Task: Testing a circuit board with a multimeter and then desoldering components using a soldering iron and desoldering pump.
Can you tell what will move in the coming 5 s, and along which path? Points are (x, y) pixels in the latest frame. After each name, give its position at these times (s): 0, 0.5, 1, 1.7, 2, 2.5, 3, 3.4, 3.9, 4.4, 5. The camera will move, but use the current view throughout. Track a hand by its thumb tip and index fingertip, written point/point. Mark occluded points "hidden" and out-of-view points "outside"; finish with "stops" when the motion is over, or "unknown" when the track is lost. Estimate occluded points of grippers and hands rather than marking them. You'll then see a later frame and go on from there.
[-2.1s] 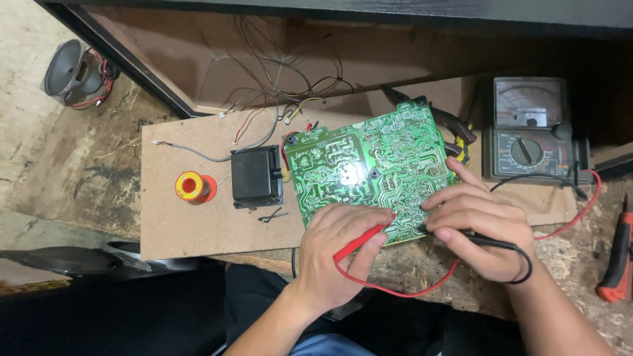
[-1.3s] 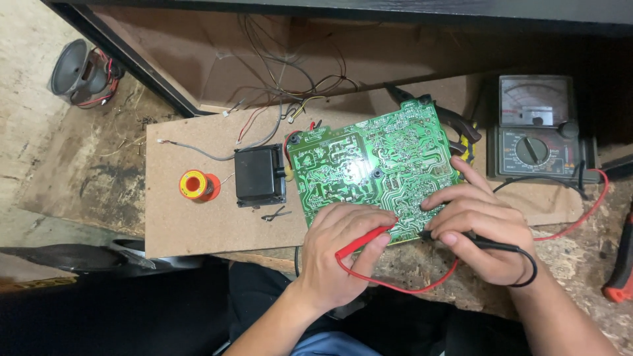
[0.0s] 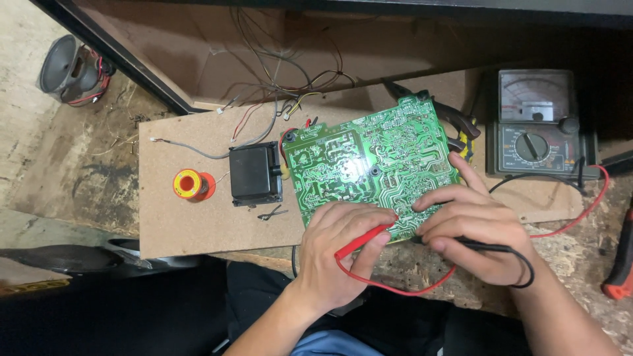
black multimeter probe: (469, 244) (529, 218) (519, 229) (520, 240) (526, 241) (523, 239) (522, 234) (516, 236) (529, 233) stops
right hand: (427, 242)/(422, 245) (541, 211)/(491, 206) (525, 220)/(487, 230) (511, 213)/(486, 231) (520, 214)/(491, 231) (513, 209)/(489, 229) (515, 204)/(493, 227) (513, 209)/(488, 229) (521, 205)/(492, 224) (515, 205)/(489, 226) (520, 206)/(490, 231)

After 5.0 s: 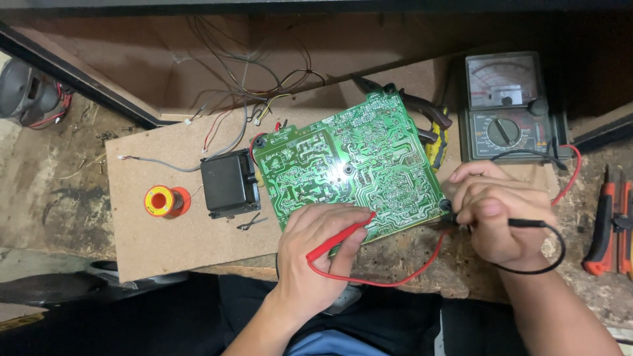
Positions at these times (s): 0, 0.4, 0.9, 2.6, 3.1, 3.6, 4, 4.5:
red multimeter probe: (337, 239) (339, 240) (341, 245) (518, 110) stops
black multimeter probe: (502, 222) (499, 229) (516, 222) (546, 250) stops
orange and yellow solder spool: (166, 202) (166, 202) (166, 202) (166, 202) (163, 202) (224, 251) (346, 304) (328, 218)
orange-handled soldering iron: hidden hidden hidden hidden outside outside (436, 280) (527, 294)
left hand: (363, 228)/(370, 219) (362, 226)/(369, 218) (368, 247)/(374, 231) outside/(314, 344) (180, 212)/(145, 191) (239, 268)/(201, 230) (373, 340)/(335, 280) (341, 224)/(313, 208)
right hand: (487, 199)/(464, 223) (477, 209)/(462, 224) (507, 230)/(487, 188) unknown

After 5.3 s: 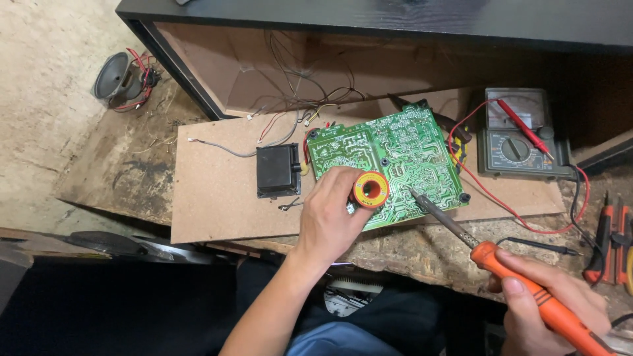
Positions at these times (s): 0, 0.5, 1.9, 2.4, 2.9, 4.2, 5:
orange and yellow solder spool: (369, 192) (372, 192) (378, 191) (380, 191) (380, 191) (383, 188) (306, 183)
orange-handled soldering iron: (490, 257) (486, 254) (486, 254) (490, 254) (489, 253) (484, 252) (472, 246)
left hand: (376, 197)/(362, 177) (381, 196)/(366, 177) (384, 197)/(370, 177) (387, 196)/(373, 177) (384, 198)/(373, 176) (388, 196)/(376, 175) (322, 186)/(301, 174)

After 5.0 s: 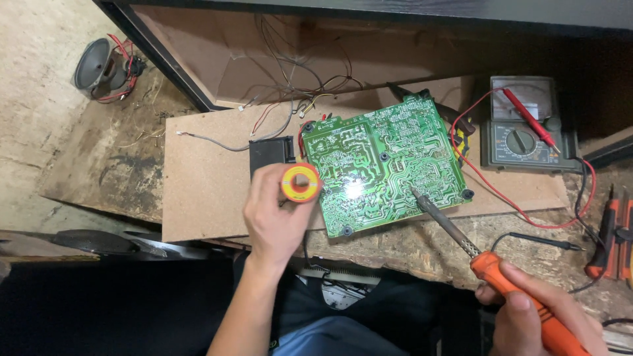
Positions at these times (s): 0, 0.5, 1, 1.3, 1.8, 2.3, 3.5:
orange and yellow solder spool: (301, 185) (215, 176) (226, 173) (225, 169) (229, 167) (224, 168) (245, 164)
orange-handled soldering iron: (487, 266) (585, 278) outside outside outside outside outside
left hand: (319, 184)/(296, 173) (230, 172)/(204, 171) (230, 174)/(201, 163) (230, 176)/(201, 164) (233, 172)/(205, 164) (230, 173)/(198, 165) (513, 294)/(523, 291)
right hand: (515, 285)/(503, 262) (615, 294)/(602, 286) outside outside outside outside outside

